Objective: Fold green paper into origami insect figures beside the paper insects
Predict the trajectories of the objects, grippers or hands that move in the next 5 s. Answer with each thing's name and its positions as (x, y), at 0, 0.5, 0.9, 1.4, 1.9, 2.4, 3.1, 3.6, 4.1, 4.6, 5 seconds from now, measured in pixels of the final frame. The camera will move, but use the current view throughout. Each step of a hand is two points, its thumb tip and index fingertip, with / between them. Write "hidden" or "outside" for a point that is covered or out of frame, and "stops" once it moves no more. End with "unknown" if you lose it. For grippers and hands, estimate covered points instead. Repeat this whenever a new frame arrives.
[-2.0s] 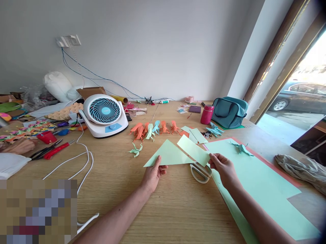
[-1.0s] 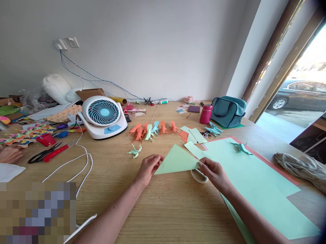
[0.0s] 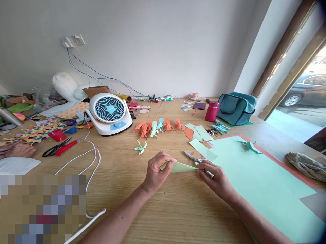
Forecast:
green folded paper triangle: (179, 167) (179, 171) (173, 170) (175, 171) (174, 178) stops
white-handled scissors: (197, 161) (197, 161) (200, 163) (203, 158) (197, 170) stops
left hand: (175, 161)/(177, 164) (178, 163)/(171, 172) (173, 157)/(173, 162) (175, 159)/(174, 164) (175, 162)/(168, 169) (175, 161)/(175, 169) (174, 161)/(173, 170) (175, 161)/(168, 170) (175, 161)/(170, 170) (175, 161)/(169, 171) (174, 161)/(167, 170)
right hand: (197, 169)/(195, 172) (203, 160)/(199, 166) (203, 168)/(203, 164) (205, 163)/(206, 163) (199, 175)/(200, 173) (198, 176)/(200, 173) (199, 175)/(200, 173) (199, 174)/(201, 174) (199, 176)/(200, 174) (200, 175)/(201, 174) (200, 173)/(201, 175)

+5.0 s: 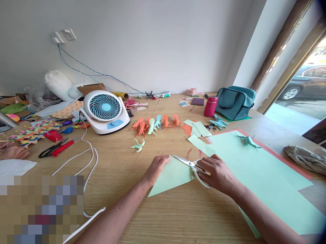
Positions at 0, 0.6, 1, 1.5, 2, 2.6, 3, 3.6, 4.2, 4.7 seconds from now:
green folded paper triangle: (172, 176) (173, 170) (173, 169) (173, 167) (175, 167) (176, 167) (178, 168) (180, 169) (182, 169) (179, 166)
white-handled scissors: (195, 166) (198, 160) (198, 159) (203, 156) stops
right hand: (198, 169)/(199, 171) (202, 165)/(201, 163) (201, 163)/(199, 160) (192, 167)/(193, 164) (195, 160)/(198, 163) (191, 164)/(196, 173) (199, 157)/(201, 168) (202, 156)/(204, 164) (205, 153)/(205, 159) (202, 154)/(198, 158)

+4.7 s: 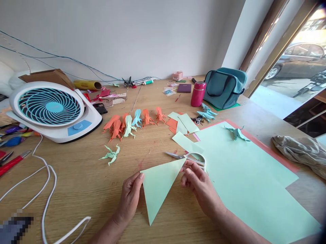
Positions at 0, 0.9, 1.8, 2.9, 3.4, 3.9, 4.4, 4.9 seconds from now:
green folded paper triangle: (159, 184) (189, 214) (177, 201) (178, 230) (172, 226) (169, 189) (165, 186) (167, 186)
left hand: (143, 175)/(143, 189) (177, 190)/(168, 200) (166, 185)/(159, 194) (164, 178)/(163, 183) (164, 180)/(160, 187) (167, 171)/(166, 172) (159, 174)/(161, 163) (159, 177)/(162, 166)
right hand: (186, 167)/(182, 170) (194, 187)/(187, 181) (190, 160)/(184, 166) (173, 197)/(184, 204) (174, 195)/(182, 204) (179, 175)/(185, 186) (175, 181)/(177, 190) (177, 182)/(176, 169)

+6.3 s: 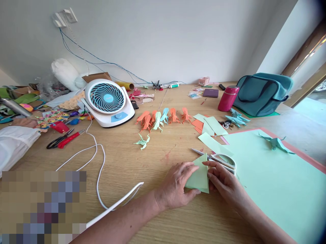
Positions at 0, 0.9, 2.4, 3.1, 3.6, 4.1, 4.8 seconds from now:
green folded paper triangle: (199, 176) (198, 180) (199, 190) (193, 179) (191, 178) (189, 182) (192, 181)
left hand: (198, 193)/(200, 169) (189, 172)/(197, 168) (188, 176)/(198, 172) (180, 166)/(185, 158) (185, 172)/(189, 166) (189, 193)/(195, 179) (189, 190)/(189, 185)
right hand: (208, 171)/(203, 163) (206, 177)/(203, 161) (212, 172)/(209, 169) (213, 170)/(212, 171) (215, 179)/(207, 175) (208, 182)/(200, 184) (208, 181)/(211, 190)

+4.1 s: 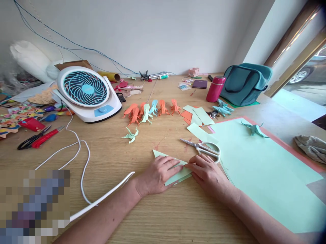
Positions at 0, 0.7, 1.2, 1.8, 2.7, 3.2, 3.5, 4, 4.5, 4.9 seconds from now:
green folded paper triangle: (177, 171) (180, 170) (181, 172) (179, 172) (180, 169) (184, 163) (186, 166) (187, 163) (193, 161) (193, 161)
left hand: (177, 181)/(183, 167) (177, 177)/(177, 173) (178, 168)/(174, 171) (176, 166)/(172, 171) (179, 173)/(176, 160) (183, 166)/(180, 156) (187, 172)/(182, 163) (192, 165)/(197, 161) (187, 163)/(201, 160) (187, 163)/(202, 161)
right hand: (195, 169)/(187, 171) (195, 168)/(197, 176) (196, 167)/(198, 172) (196, 167)/(198, 173) (195, 163)/(195, 168) (196, 162)/(194, 156) (196, 162)/(193, 160) (193, 162)/(193, 158) (196, 159)/(190, 156) (197, 157)/(189, 156)

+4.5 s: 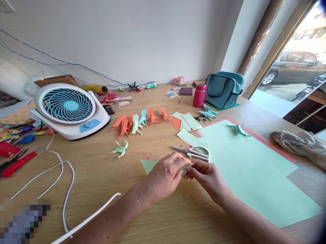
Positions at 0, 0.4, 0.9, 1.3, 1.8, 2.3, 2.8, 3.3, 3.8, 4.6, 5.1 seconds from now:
green folded paper triangle: (184, 169) (184, 169) (184, 168) (183, 168) (144, 174) (144, 175) (163, 183) (157, 187) (157, 186) (156, 185) (150, 173)
left hand: (179, 172)/(192, 168) (179, 172)/(192, 168) (180, 169)/(192, 166) (179, 169)/(189, 166) (171, 186)/(177, 184) (168, 185)/(170, 189) (158, 187)/(157, 193) (155, 175)/(153, 178) (154, 172)/(153, 174) (154, 171)/(155, 170) (162, 188)/(168, 187)
right hand: (186, 167)/(181, 165) (187, 165)/(181, 164) (188, 164)/(181, 163) (188, 164)/(185, 164) (186, 179)/(183, 184) (183, 182)/(181, 186) (182, 182)/(183, 189) (180, 181)/(183, 188) (179, 180)/(182, 186) (181, 186)/(169, 182) (180, 183)/(171, 181)

